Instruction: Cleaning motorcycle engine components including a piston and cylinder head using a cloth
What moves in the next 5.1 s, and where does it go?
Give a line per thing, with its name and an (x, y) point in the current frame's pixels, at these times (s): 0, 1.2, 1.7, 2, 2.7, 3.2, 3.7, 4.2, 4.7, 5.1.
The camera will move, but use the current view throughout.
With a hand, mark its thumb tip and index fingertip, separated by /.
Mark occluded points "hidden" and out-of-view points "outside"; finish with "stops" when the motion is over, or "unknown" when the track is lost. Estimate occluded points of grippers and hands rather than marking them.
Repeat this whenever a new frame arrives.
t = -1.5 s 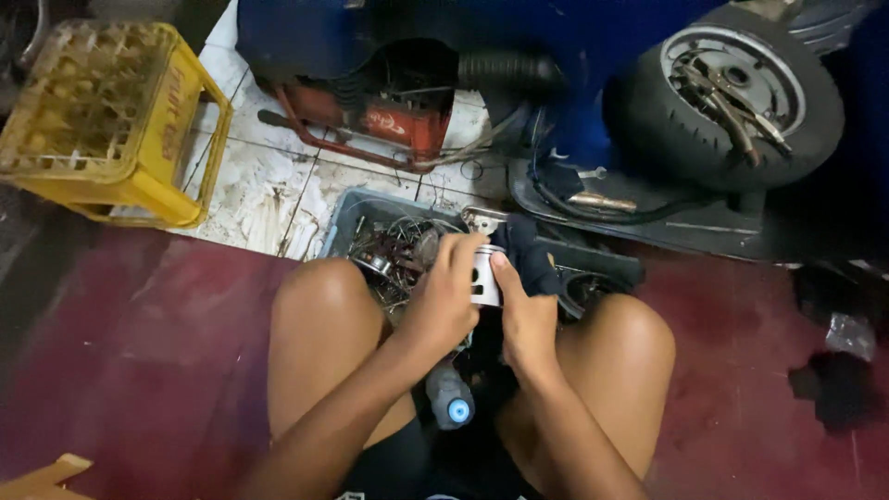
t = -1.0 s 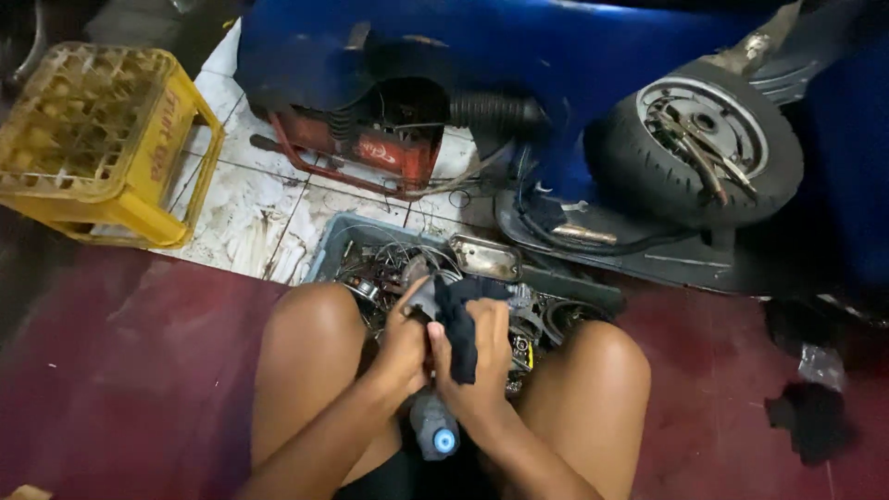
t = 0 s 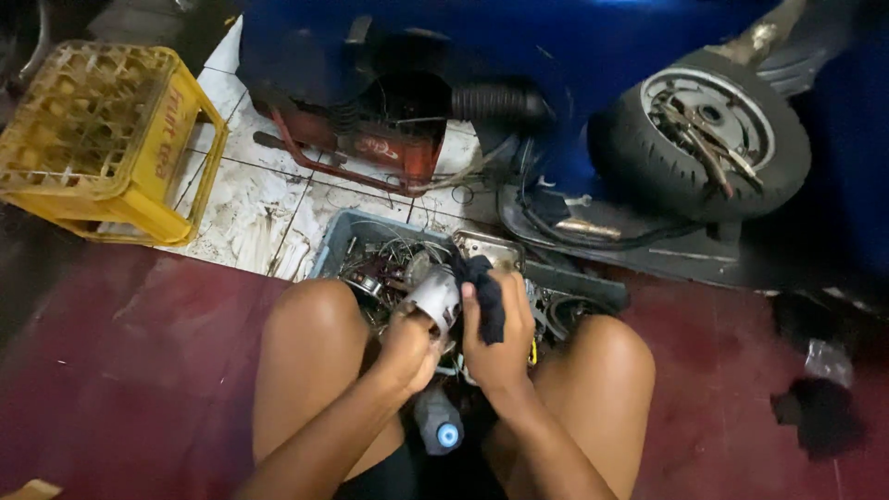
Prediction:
silver metal piston: (433, 301) (431, 288) (447, 313) (451, 309) (432, 335) (452, 362) (456, 286) (476, 307) (537, 286) (575, 270)
dark navy cloth: (483, 292) (464, 339) (472, 306) (486, 292) (475, 333) (499, 350) (487, 318) (479, 364) (483, 329) (510, 301)
left hand: (441, 302)/(441, 296) (434, 303)/(432, 263) (438, 296)/(452, 270) (436, 300)/(442, 268) (442, 278)/(446, 240) (480, 308)/(492, 264) (465, 292)/(455, 244) (437, 278)/(459, 259) (443, 283)/(448, 305) (470, 308)/(476, 289)
right hand: (470, 287)/(480, 279) (441, 336)/(450, 327) (462, 323)/(466, 297) (476, 297)/(478, 277) (443, 346)/(448, 298) (501, 288)/(495, 299) (433, 337)/(489, 254) (473, 311)/(482, 283) (526, 280)/(515, 282) (569, 270)/(550, 270)

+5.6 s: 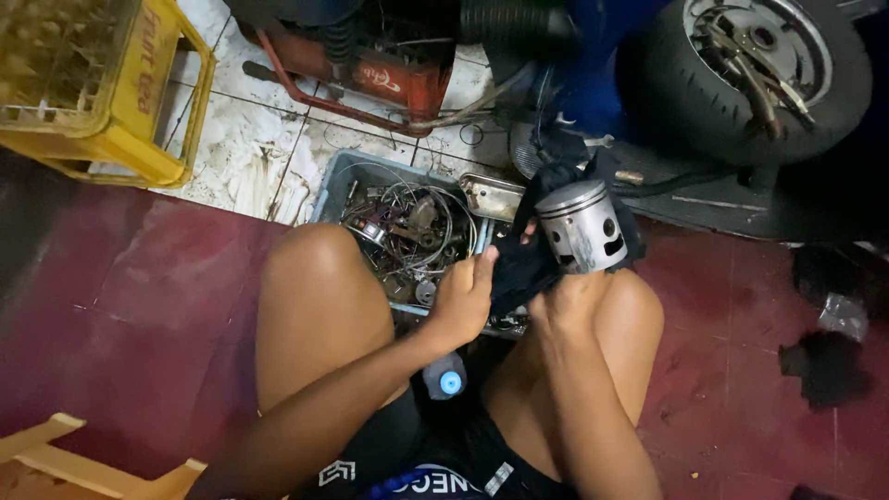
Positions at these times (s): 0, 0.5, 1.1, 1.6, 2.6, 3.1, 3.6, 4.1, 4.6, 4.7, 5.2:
silver metal piston: (582, 228) (559, 212) (484, 194) (460, 191) (453, 223) (463, 246) (465, 242) (468, 238) (474, 240) (473, 235) (461, 211)
dark navy cloth: (528, 250) (511, 252) (517, 205) (552, 205) (479, 259) (496, 279) (504, 273) (507, 264) (512, 261) (509, 267) (548, 214)
left hand: (489, 244)/(493, 281) (470, 248)/(482, 243) (467, 217)/(502, 147) (464, 216)/(467, 156) (424, 233)/(458, 200) (458, 243)/(475, 214) (465, 237)/(480, 216) (468, 226)/(483, 209) (473, 227)/(497, 217) (467, 229)/(494, 214) (485, 256)/(484, 193)
right hand: (551, 227)/(533, 221) (518, 216)/(510, 209) (496, 182)/(499, 169) (520, 215)/(527, 176) (463, 265)/(463, 224) (473, 272)/(469, 230) (480, 282)/(472, 252) (483, 272)/(477, 243) (483, 259)/(493, 259) (490, 280)/(493, 271) (544, 213)/(556, 208)

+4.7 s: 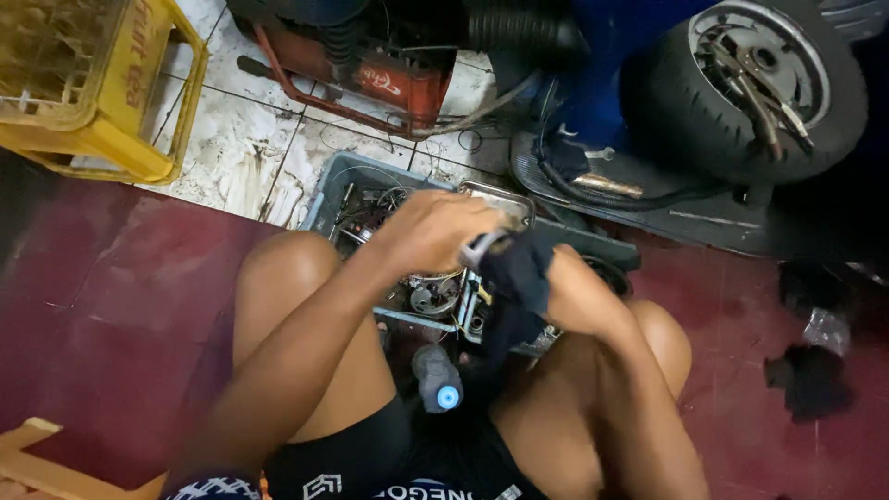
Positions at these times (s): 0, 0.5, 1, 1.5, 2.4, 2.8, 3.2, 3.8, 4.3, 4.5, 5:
silver metal piston: (478, 249) (468, 225) (490, 256) (486, 213) hidden hidden (488, 223) (478, 214) (472, 234) (470, 242) (462, 228)
dark navy cloth: (515, 285) (556, 232) (549, 249) (545, 229) (487, 231) (480, 239) (549, 210) (515, 214) (490, 232) (525, 222) (512, 203)
left hand: (472, 242)/(500, 228) (491, 272)/(493, 208) (480, 220)/(520, 192) (501, 212)/(489, 187) (446, 190)/(470, 193) (491, 202)/(480, 197) (496, 222)/(486, 197) (460, 187)/(475, 223) (455, 204)/(469, 226) (444, 196)/(479, 217) (438, 180)/(458, 184)
right hand: (496, 297)/(498, 288) (554, 232)/(563, 225) (506, 275)/(559, 232) (508, 208)/(515, 204) (466, 221)/(503, 177) (469, 225)/(475, 194) (526, 187)/(520, 173) (494, 216)/(508, 186) (490, 198)/(506, 204) (565, 182)/(540, 197) (459, 215)/(490, 205)

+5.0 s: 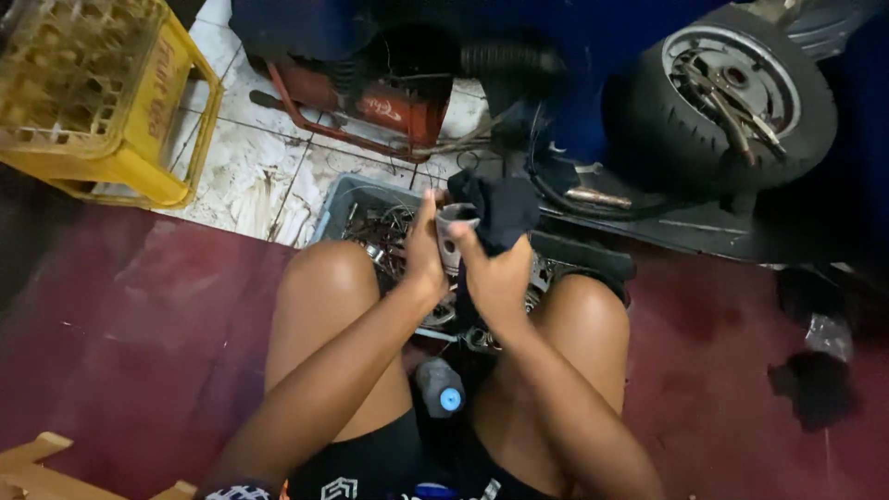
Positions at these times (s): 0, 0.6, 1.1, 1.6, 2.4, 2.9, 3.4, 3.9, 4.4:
silver metal piston: (456, 235) (465, 232) (448, 234) (449, 242) (458, 251) (442, 243) (445, 254) (439, 242) (447, 266)
dark navy cloth: (500, 208) (510, 214) (488, 233) (489, 238) (509, 256) (489, 272) (489, 270) (482, 253) (493, 270)
left hand: (432, 193)/(451, 196) (436, 211)/(443, 211) (444, 202)/(464, 218) (434, 212)/(453, 224) (422, 237)/(456, 228) (419, 232)/(444, 227) (419, 234)/(450, 241) (407, 216)/(437, 225) (425, 244)/(444, 237)
right hand: (451, 222)/(480, 212) (497, 201)/(488, 217) (505, 213)/(494, 210) (491, 235)/(490, 214) (501, 251)/(512, 228) (473, 273)/(488, 252) (481, 269)/(481, 253) (473, 240)/(464, 241) (488, 247)/(475, 252)

